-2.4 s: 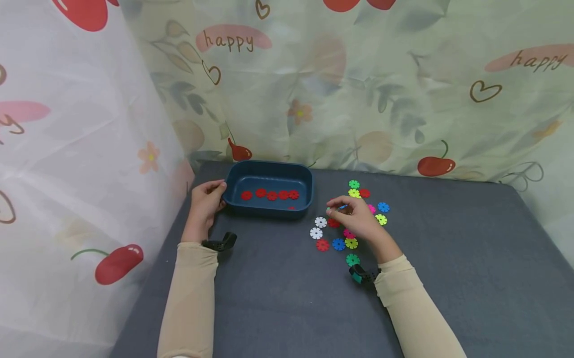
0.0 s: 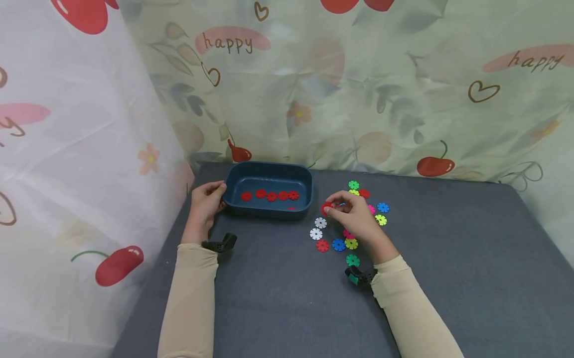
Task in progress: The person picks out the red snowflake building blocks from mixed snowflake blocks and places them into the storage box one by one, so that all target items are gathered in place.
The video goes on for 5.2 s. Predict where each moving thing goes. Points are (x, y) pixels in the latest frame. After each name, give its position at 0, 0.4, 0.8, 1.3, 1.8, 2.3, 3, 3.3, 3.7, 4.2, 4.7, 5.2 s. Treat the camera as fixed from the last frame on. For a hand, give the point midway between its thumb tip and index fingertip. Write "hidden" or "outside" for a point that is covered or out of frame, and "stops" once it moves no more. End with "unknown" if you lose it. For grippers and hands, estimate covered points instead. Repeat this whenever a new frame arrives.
red snowflake block: (327, 207) (312, 199) (305, 203) (270, 183) stops
red snowflake block: (322, 246) (322, 246) (322, 246) (322, 246) (322, 246) (322, 246) (322, 246) (322, 246) (322, 245) (323, 245) (323, 244) (325, 222)
right hand: (324, 206) (311, 197) (306, 193) (313, 197) (320, 213) (321, 233) (320, 241) (320, 242) (321, 244) (320, 244) (321, 241) (322, 219)

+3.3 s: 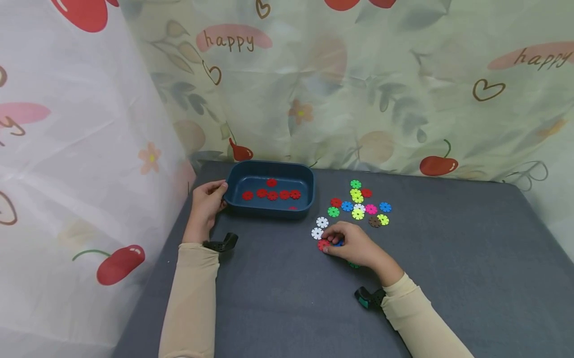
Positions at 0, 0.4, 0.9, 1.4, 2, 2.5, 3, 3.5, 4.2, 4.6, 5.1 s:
red snowflake block: (324, 246) (323, 245) (324, 245) (324, 244) (327, 222) (319, 201) (312, 198) (291, 200) stops
right hand: (321, 242) (322, 243) (322, 244) (323, 241) (324, 219) (317, 196) (311, 192) (311, 193) (346, 184) (361, 184) (361, 189)

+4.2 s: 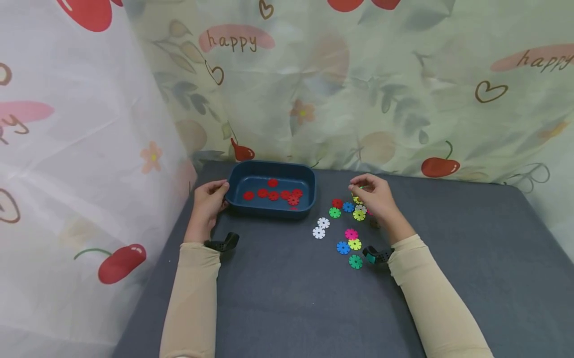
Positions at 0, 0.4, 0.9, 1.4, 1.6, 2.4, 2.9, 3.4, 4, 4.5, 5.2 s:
red snowflake block: (368, 194) (368, 194) (367, 193) (368, 193) (368, 193) (340, 184) (314, 188) (298, 205) stops
right hand: (348, 185) (363, 185) (363, 189) (362, 191) (364, 192) (337, 180) (314, 183) (323, 186) (333, 196) (333, 200) (335, 192)

